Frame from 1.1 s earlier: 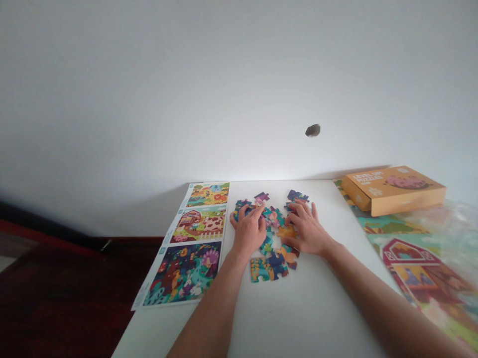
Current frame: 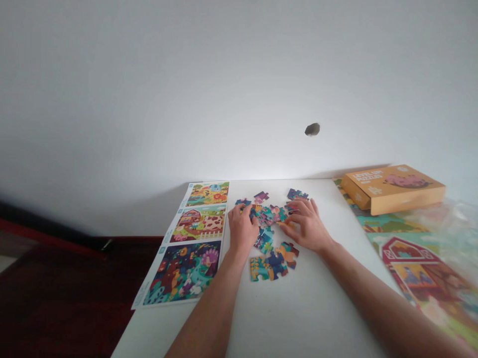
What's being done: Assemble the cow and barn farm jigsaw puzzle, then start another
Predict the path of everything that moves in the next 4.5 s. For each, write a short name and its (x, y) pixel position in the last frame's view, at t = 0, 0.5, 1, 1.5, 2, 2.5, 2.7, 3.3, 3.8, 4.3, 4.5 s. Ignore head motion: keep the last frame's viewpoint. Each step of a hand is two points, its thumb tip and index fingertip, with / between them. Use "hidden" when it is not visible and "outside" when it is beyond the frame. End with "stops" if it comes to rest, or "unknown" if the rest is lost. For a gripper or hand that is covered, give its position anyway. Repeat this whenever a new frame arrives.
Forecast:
pile of colorful jigsaw pieces: (270, 225) (276, 221) (276, 226) (277, 229) (277, 231) (274, 226) (274, 222) (281, 222) (283, 218) (278, 203) (276, 197)
left hand: (251, 217)/(252, 205) (268, 219)/(267, 205) (274, 224)/(274, 209) (271, 224)/(272, 207) (274, 223)/(268, 206) (262, 213)/(267, 203) (262, 214)/(268, 205) (261, 214)/(267, 206) (277, 228)/(278, 210) (279, 213)/(276, 196) (281, 205)/(277, 191)
right hand: (282, 226)/(287, 226) (293, 210)/(292, 212) (285, 221)/(281, 207) (283, 221)/(282, 204) (284, 225)/(275, 209) (264, 255)/(264, 216) (266, 245)/(266, 212) (392, 250)/(410, 227) (345, 258)/(353, 230) (284, 206)/(292, 192) (283, 201)/(292, 189)

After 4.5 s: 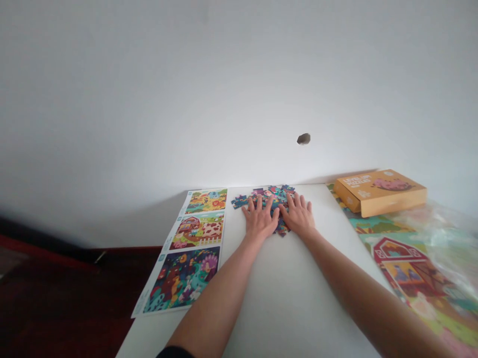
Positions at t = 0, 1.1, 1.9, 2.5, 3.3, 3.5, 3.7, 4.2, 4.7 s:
left hand: (278, 210)/(274, 197) (267, 222)/(259, 206) (261, 221)/(265, 213) (277, 228)/(279, 226) (256, 223)/(261, 207) (257, 222)/(262, 211) (259, 221)/(261, 214) (254, 222)/(257, 216) (264, 224)/(261, 225)
right hand: (281, 206)/(289, 194) (278, 214)/(279, 209) (294, 209)/(287, 205) (287, 211)/(285, 205) (268, 232)/(264, 215) (266, 232)/(263, 220) (271, 225)/(269, 219) (277, 218)/(271, 209) (281, 211)/(286, 205)

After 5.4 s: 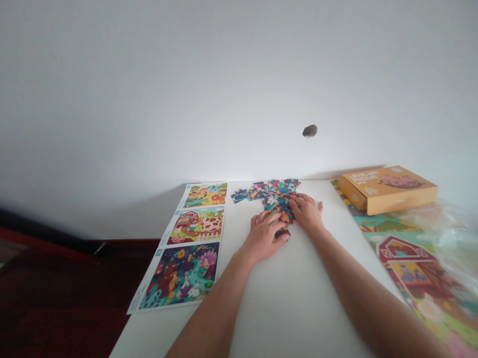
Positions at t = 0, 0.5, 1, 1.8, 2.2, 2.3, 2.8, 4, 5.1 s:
left hand: (287, 236)/(289, 227) (274, 228)/(283, 222) (273, 228)/(276, 216) (277, 231)/(285, 224) (278, 231)/(286, 226) (278, 232)/(286, 227) (274, 227)/(281, 225) (268, 219)/(272, 225) (270, 224)/(279, 223)
right hand: (292, 200)/(288, 197) (290, 205)/(288, 203) (290, 204)/(290, 199) (287, 207)/(284, 196) (286, 206)/(286, 204) (287, 206)/(287, 203) (287, 205)/(291, 203) (290, 210)/(285, 200) (284, 216)/(281, 216)

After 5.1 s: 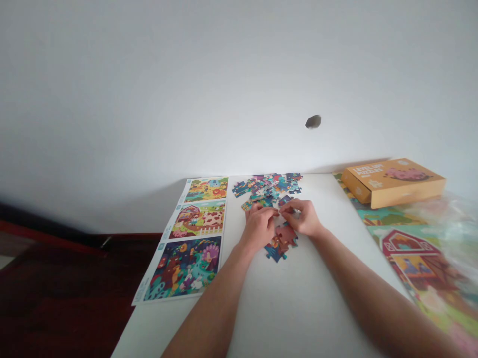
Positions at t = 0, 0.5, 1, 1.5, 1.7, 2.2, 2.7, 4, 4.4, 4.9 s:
left hand: (271, 218)/(280, 217) (281, 221)/(285, 217) (277, 219)/(286, 216) (292, 230)/(294, 221) (290, 225)/(290, 216) (282, 214)/(287, 212) (273, 219)/(279, 210) (262, 216)/(274, 210) (258, 217)/(265, 204) (261, 218)/(271, 207)
right hand: (286, 210)/(283, 211) (306, 191)/(304, 192) (298, 177)/(301, 180) (297, 178)/(302, 179) (300, 178)/(302, 180) (304, 180)/(302, 185) (287, 203)/(275, 200) (277, 201)/(274, 191) (287, 197)/(278, 191) (298, 196)/(289, 191)

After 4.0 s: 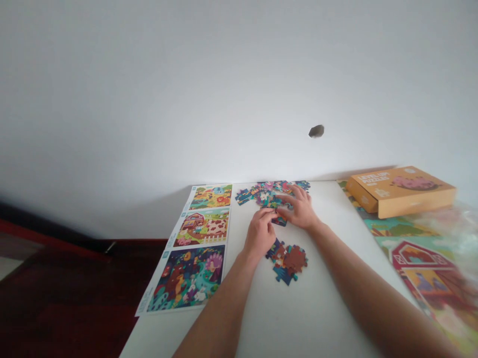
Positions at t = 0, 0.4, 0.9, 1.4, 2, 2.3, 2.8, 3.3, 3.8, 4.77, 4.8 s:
orange jigsaw piece: hidden hidden (290, 212) (282, 223) (286, 239) (289, 242) stops
left hand: (267, 224)/(278, 218) (263, 225)/(269, 212) (265, 227)/(276, 215) (268, 219)/(268, 211) (275, 230)/(286, 229) (278, 234)/(284, 221) (268, 224)/(271, 213) (264, 225)/(271, 215) (267, 224)/(272, 211) (269, 226)/(279, 212) (269, 226)/(280, 213)
right hand: (281, 209)/(278, 199) (291, 205)/(282, 199) (303, 204)/(293, 199) (295, 215)/(283, 217) (299, 202)/(290, 197) (288, 204)/(284, 195) (292, 202)/(285, 196) (278, 207)/(276, 203) (278, 209)/(274, 202) (288, 201)/(283, 196) (290, 200)/(285, 196)

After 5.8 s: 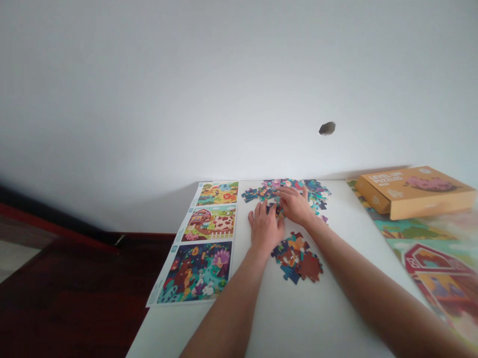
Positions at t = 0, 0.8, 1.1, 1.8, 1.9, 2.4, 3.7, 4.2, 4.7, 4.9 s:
left hand: (278, 218)/(276, 205) (277, 217)/(272, 204) (277, 218)/(273, 205) (277, 218)/(273, 205) (277, 218)/(273, 205) (277, 218)/(273, 205) (275, 216)/(273, 205) (279, 217)/(282, 211) (276, 222)/(287, 213) (269, 220)/(284, 211)
right hand: (281, 199)/(271, 195) (285, 189)/(286, 183) (279, 192)/(278, 186) (284, 188)/(287, 182) (285, 186)/(290, 178) (280, 190)/(276, 184) (289, 200)/(286, 190) unknown

